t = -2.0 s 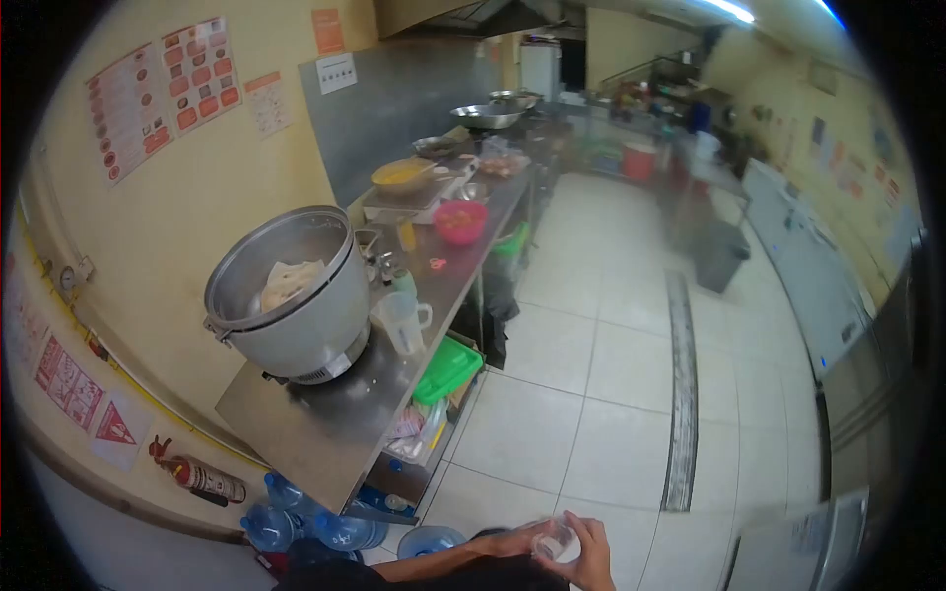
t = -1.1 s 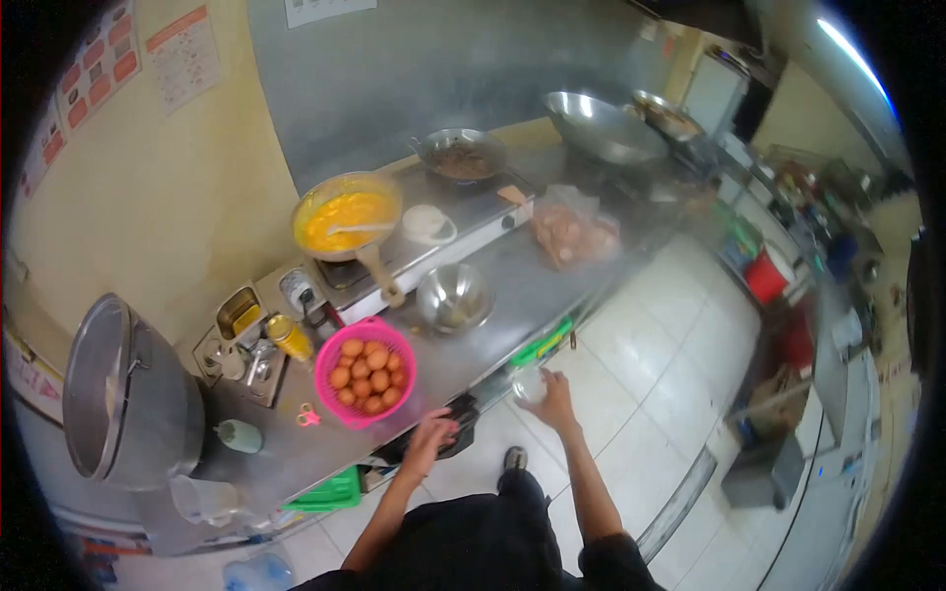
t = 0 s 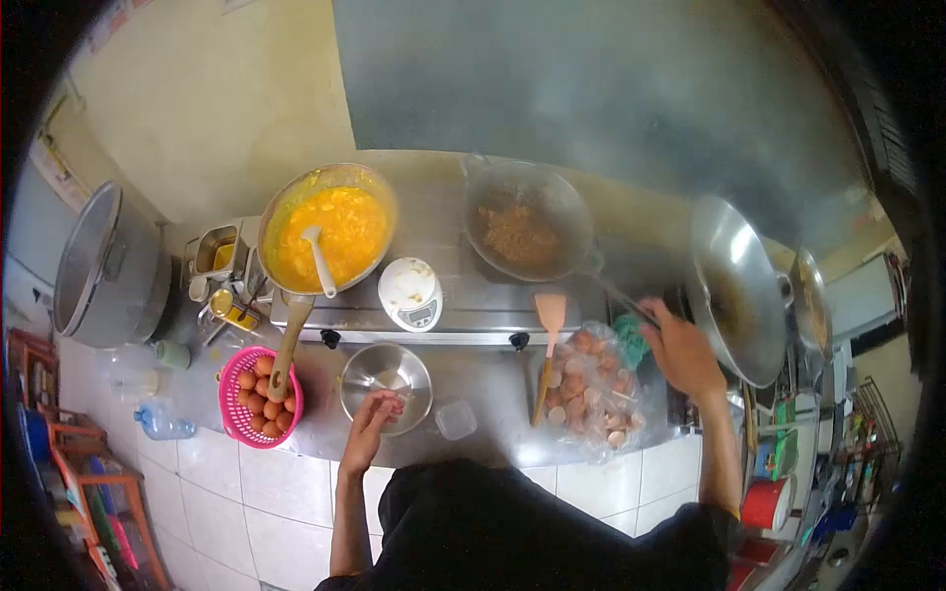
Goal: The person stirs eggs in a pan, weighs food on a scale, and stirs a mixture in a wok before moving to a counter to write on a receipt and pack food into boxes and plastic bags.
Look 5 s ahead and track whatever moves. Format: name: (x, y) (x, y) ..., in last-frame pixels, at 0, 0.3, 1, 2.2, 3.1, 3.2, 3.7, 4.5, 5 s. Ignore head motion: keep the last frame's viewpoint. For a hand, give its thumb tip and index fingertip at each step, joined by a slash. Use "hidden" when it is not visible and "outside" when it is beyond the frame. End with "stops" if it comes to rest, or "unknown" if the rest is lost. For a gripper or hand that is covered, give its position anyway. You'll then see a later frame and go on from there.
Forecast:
white spatula: (319, 260) (319, 260) (319, 260) (344, 256) (309, 234) (319, 238) (347, 217) (327, 246) (298, 241)
metal slotted turner: (621, 298) (564, 258) (552, 260) hidden hidden hidden hidden hidden (418, 246)
left hand: (389, 399)/(396, 392) (439, 394)/(444, 384) (296, 359)/(283, 352) (283, 335)/(308, 342) (284, 337)/(305, 351) stops
right hand: (642, 323)/(646, 303) (599, 308)/(595, 289) (596, 316)/(585, 287) (363, 262)/(367, 249) (338, 237)/(325, 226) (354, 237)/(340, 221) (370, 230)/(359, 211) (358, 227)/(344, 218) (319, 252)/(319, 238)

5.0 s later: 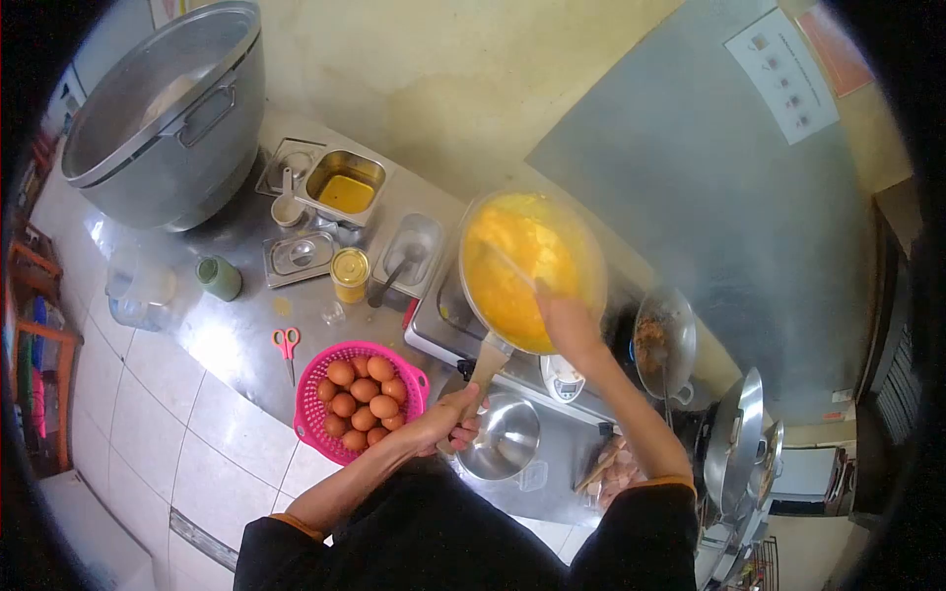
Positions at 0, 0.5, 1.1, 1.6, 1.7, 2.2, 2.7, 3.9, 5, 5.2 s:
white spatula: (514, 269) (543, 300) (552, 246) (515, 297) (533, 310) (538, 289) (549, 266) (605, 273) (567, 338) (549, 292)
left hand: (474, 380)/(486, 406) (470, 379)/(486, 402) (472, 378)/(491, 402) (479, 380)/(488, 406) (476, 380)/(485, 406) (479, 380)/(489, 405) (482, 381)/(493, 403) (485, 382)/(497, 406) (490, 390)/(498, 412) (492, 390)/(499, 411)
right hand: (543, 302)/(541, 282) (581, 323)/(576, 298) (568, 271)/(568, 250) (556, 320)/(548, 296) (580, 326)/(568, 304) (568, 314)/(564, 292) (572, 294)/(571, 276) (630, 290)/(625, 279) (622, 372)/(596, 341) (580, 328)/(568, 297)

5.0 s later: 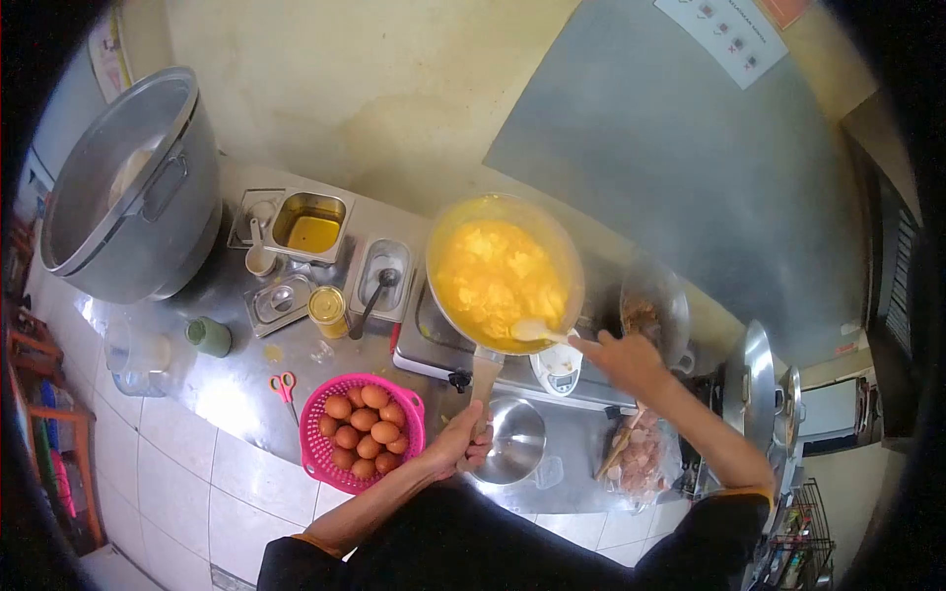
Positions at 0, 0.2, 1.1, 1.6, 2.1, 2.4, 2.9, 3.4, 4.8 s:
small clear plastic container: (548, 471) (548, 471) (548, 471) (548, 471) (548, 471) (548, 471) (548, 471) (550, 468) (558, 514)
white spatula: (547, 334) (521, 292) (521, 329) stops
metal slotted turner: hidden (668, 376) hidden hidden (691, 386) (684, 350) (691, 382) (681, 348) (672, 348)
left hand: (479, 399)/(491, 419) (481, 399)/(492, 418) (459, 382)/(477, 400) (452, 452)/(471, 454) (593, 440)/(590, 438) (616, 405)/(610, 411) (615, 411)/(606, 412) (544, 478)/(560, 449) (555, 526)/(563, 490)
right hand: (608, 357)/(576, 332) (559, 321)/(541, 292) (614, 387)/(625, 364) (667, 404)/(681, 386) (713, 412)/(714, 400) (701, 376)/(701, 364) (716, 404)/(713, 392) (699, 383)/(702, 366) (577, 502)/(589, 482)

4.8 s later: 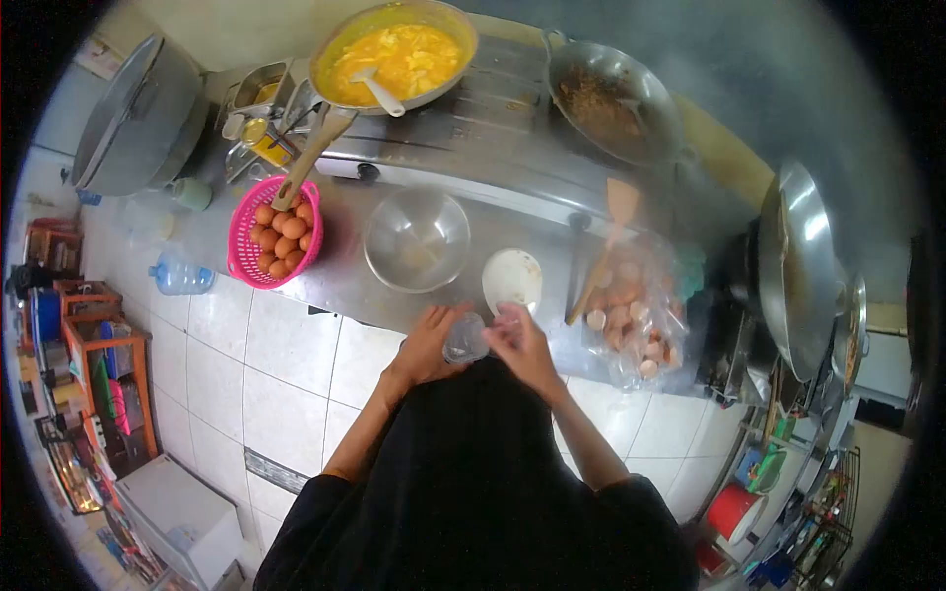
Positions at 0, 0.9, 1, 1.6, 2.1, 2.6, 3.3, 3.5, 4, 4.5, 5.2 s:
small clear plastic container: (466, 338) (523, 297) (521, 284) (519, 278) (512, 277) (512, 277) (530, 276) (527, 280) (529, 276) (530, 271) (515, 269)
clear plastic lid: (485, 334) (550, 320) hidden hidden hidden hidden hidden hidden hidden hidden hidden
left hand: (464, 358)/(468, 300) (517, 323)/(530, 259) (516, 310)/(520, 248) (519, 300)/(518, 243) (514, 319)/(480, 275) (513, 318)/(481, 273) (539, 306)/(527, 240) (533, 306)/(519, 248) (534, 302)/(508, 248) (535, 293)/(513, 241) (520, 283)/(516, 238)
right hand: (492, 325)/(511, 298) (529, 314)/(555, 280) (555, 297)/(572, 272) (598, 246)/(607, 225) (612, 242)/(614, 230) (650, 221)/(658, 203) (556, 308)/(561, 301) (551, 294)/(547, 290) (556, 271)/(531, 264) (535, 293)/(528, 292) (664, 252)/(675, 232)

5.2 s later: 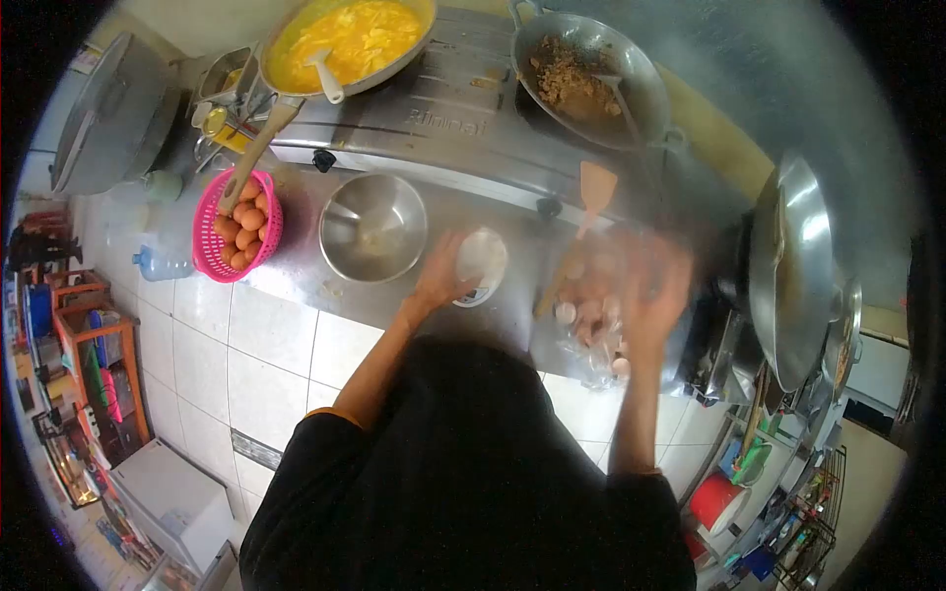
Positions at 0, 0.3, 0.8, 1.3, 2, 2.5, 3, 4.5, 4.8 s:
metal slotted turner: (631, 126) (631, 126) (650, 129) (656, 96) (623, 121) (621, 132) (659, 112) (589, 268) (556, 293)
left hand: (479, 274)/(474, 226) (474, 279)/(464, 220) (376, 388)/(372, 374) (386, 386)/(391, 382) (380, 389)/(385, 385) (380, 357)/(379, 347) (415, 327)/(411, 308) (382, 304)/(353, 260) (380, 312)/(357, 270)
right hand: (633, 254)/(647, 231) (651, 202)/(672, 170) (685, 179)/(687, 160) (737, 107)/(733, 101) (664, 154)/(665, 153) (643, 163)/(653, 155) (705, 180)/(709, 169) (645, 372)/(657, 342) (594, 377)/(605, 352)

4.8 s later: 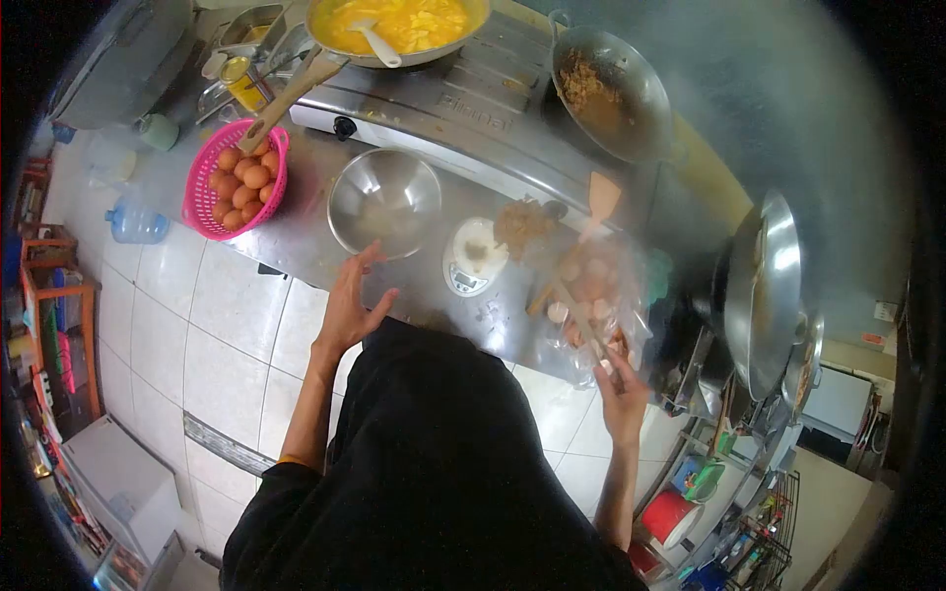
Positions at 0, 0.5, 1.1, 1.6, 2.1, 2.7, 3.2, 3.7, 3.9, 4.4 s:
metal slotted turner: (562, 288) (544, 291) (546, 287) (643, 179) (625, 151) stops
left hand: (393, 287)/(378, 239) (391, 289)/(383, 250) (396, 281)/(390, 252) (405, 278)/(404, 250) (407, 298)/(412, 264) (414, 302)/(416, 271) (429, 300)/(432, 268) (467, 278)/(469, 228) (477, 267)/(490, 207) (482, 261)/(491, 202)
right hand: (597, 367)/(607, 345) (574, 366)/(585, 345) (577, 364)/(587, 341) (661, 277)/(673, 259) (635, 212)/(643, 205) (522, 270)/(522, 266) (515, 247)/(506, 232) (539, 302)/(533, 284) (537, 389)/(532, 379) (491, 437)/(489, 430)

